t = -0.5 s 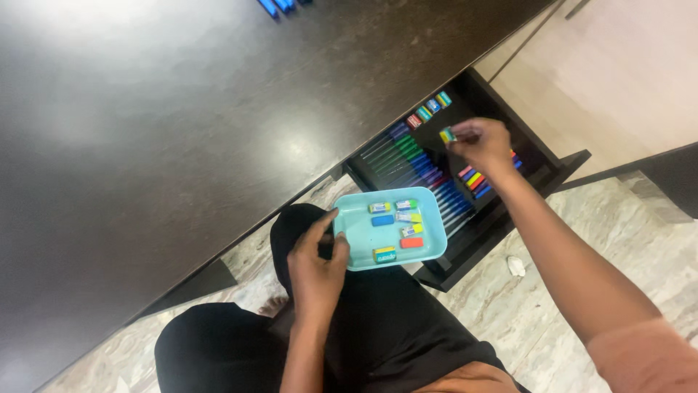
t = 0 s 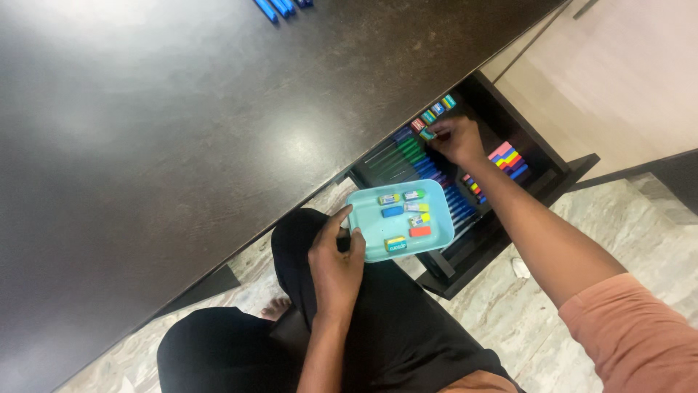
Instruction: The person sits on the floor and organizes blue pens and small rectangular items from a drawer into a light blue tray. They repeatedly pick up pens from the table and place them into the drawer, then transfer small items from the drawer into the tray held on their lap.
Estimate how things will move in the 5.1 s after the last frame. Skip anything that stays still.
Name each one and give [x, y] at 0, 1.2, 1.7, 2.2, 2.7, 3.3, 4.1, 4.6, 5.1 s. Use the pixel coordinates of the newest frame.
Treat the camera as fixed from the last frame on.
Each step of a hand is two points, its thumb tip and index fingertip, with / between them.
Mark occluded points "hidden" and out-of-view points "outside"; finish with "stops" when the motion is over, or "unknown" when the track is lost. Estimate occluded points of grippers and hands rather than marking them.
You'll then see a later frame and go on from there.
blue eraser: [392, 211] hidden [407, 211] [420, 211] [455, 125] [441, 124] stops
left hand: [357, 231]/[348, 203] [386, 217]/[390, 215] [393, 218]/[395, 206] [407, 216]/[413, 199] [402, 235]/[409, 217] [396, 232]/[407, 214] [395, 234]/[405, 216] [396, 235]/[402, 217] [390, 236]/[400, 216]
right hand: [431, 143]/[432, 129] [443, 198]/[443, 185] [444, 195]/[444, 185] [425, 216]/[423, 203] [462, 131]/[464, 121] [446, 133]/[448, 124] [434, 140]/[438, 130] [433, 142]/[436, 130] [450, 128]/[451, 120]

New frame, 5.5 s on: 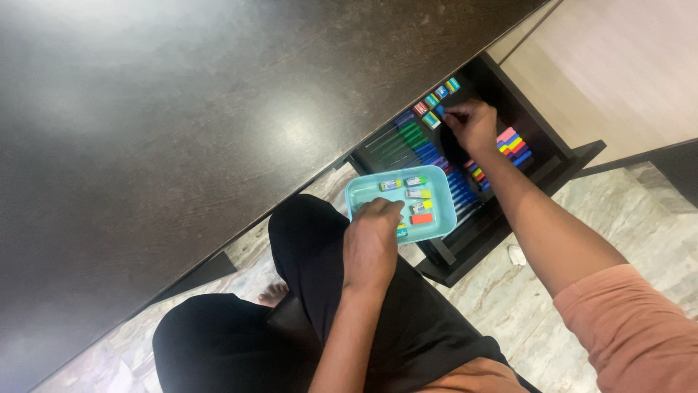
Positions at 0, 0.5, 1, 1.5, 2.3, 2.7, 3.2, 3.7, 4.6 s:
teal and yellow striped eraser: [402, 229] [402, 229] [404, 228] [405, 228] [419, 188] [477, 112] [462, 98] [458, 99] [465, 106]
left hand: [392, 223]/[401, 203] [387, 223]/[399, 204] [391, 228]/[398, 220] [391, 228]/[397, 225] [404, 202]/[395, 185] [405, 214]/[401, 191] [401, 213]/[395, 193] [398, 212]/[393, 194] [388, 217]/[393, 198]
right hand: [447, 117]/[448, 108] [451, 112]/[452, 106] [475, 157]/[476, 149] [435, 193]/[433, 186] [428, 199]/[427, 181] [481, 120]/[485, 110] [465, 105]/[470, 97] [461, 106]/[467, 98] [453, 185]/[452, 176]

